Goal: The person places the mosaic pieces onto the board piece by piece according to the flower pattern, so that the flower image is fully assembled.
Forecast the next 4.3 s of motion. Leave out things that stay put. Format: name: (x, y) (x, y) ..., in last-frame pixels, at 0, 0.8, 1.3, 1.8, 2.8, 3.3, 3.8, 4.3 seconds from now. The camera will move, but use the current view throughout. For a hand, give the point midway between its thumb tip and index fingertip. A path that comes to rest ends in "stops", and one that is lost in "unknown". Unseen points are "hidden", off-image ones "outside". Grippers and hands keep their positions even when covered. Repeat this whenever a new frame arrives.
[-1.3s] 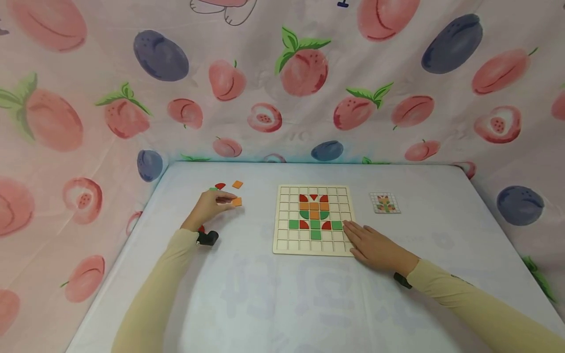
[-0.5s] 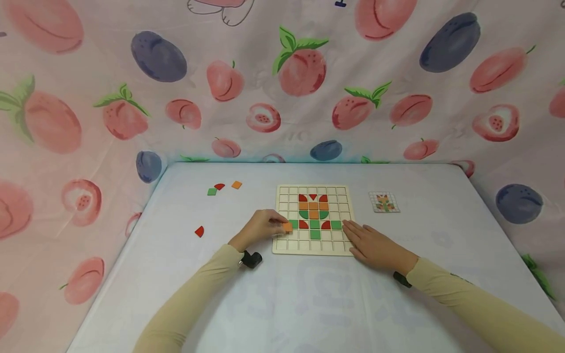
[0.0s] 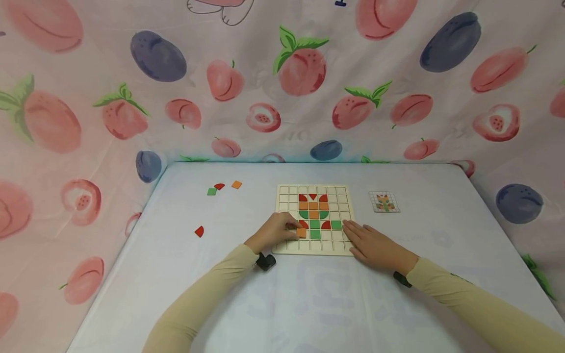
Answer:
left hand: (302, 233) (306, 235) (294, 221) (253, 187) (237, 184) (241, 188) (243, 193) (244, 193)

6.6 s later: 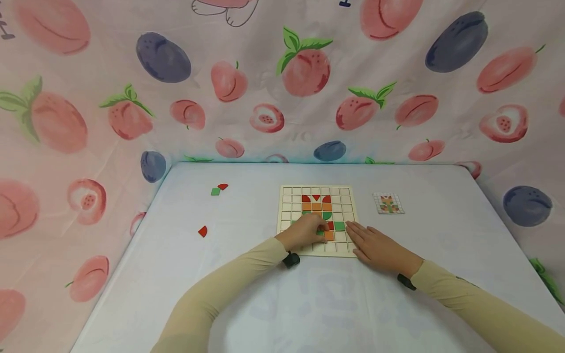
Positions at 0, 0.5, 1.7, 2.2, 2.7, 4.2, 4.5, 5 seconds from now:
red quarter-circle tile: (222, 186) (222, 186) (222, 186) (222, 186) (223, 186) (229, 187) (232, 190) (235, 190)
left hand: (330, 237) (331, 237) (270, 204) (228, 187) (223, 185) (232, 189) (235, 191) (238, 192)

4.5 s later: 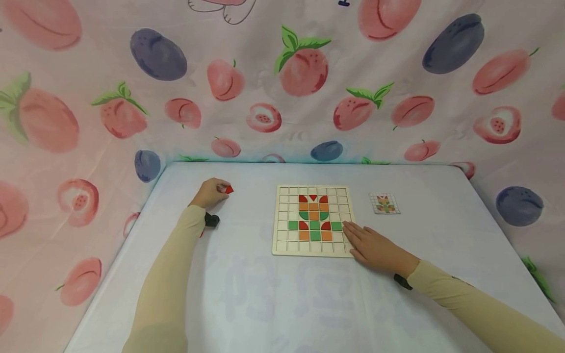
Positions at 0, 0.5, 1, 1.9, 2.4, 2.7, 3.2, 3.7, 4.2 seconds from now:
red quarter-circle tile: (229, 190) (231, 190) (233, 194) (233, 193) (254, 196) (271, 206) (289, 229) (294, 234) (294, 234)
left hand: (231, 191) (234, 192) (237, 195) (237, 194) (257, 198) (274, 208) (291, 231) (295, 236) (295, 234)

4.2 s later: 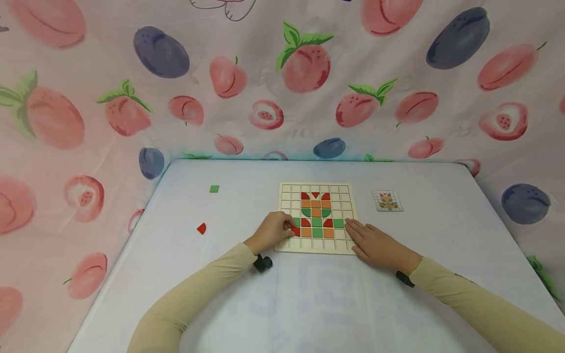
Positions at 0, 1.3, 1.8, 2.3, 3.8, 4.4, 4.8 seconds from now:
red quarter-circle tile: (201, 228) (201, 228) (201, 228) (204, 229) (215, 220) (239, 217) (264, 215)
left hand: (297, 231) (227, 218) (209, 227) (206, 228) (218, 223) (241, 218) (266, 218)

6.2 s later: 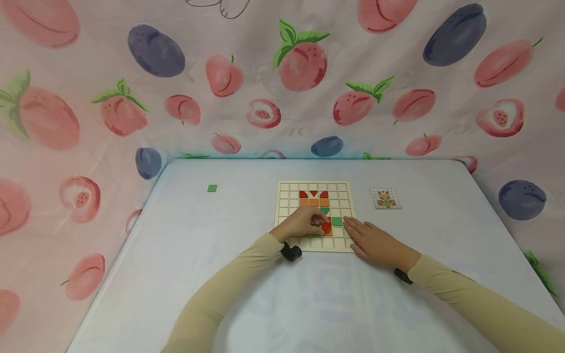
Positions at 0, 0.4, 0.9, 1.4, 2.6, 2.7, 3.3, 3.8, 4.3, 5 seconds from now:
red quarter-circle tile: (326, 227) (335, 230) stops
left hand: (328, 228) (337, 231) (339, 233) (337, 232) (291, 202) (279, 197) (224, 181) (217, 187) (213, 187) (211, 189)

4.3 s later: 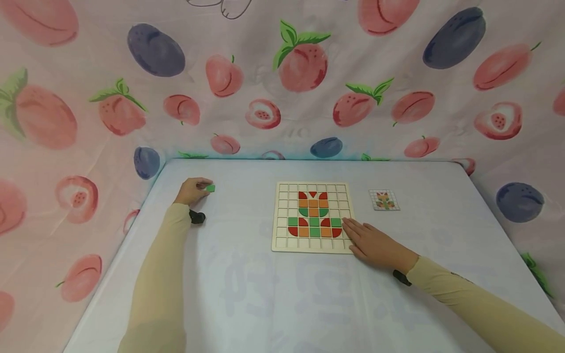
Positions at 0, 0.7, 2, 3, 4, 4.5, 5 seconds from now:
green square tile: (210, 188) (209, 189) (239, 187) (309, 234) (315, 243) stops
left hand: (212, 188) (210, 190) (239, 189) (308, 235) (315, 244) stops

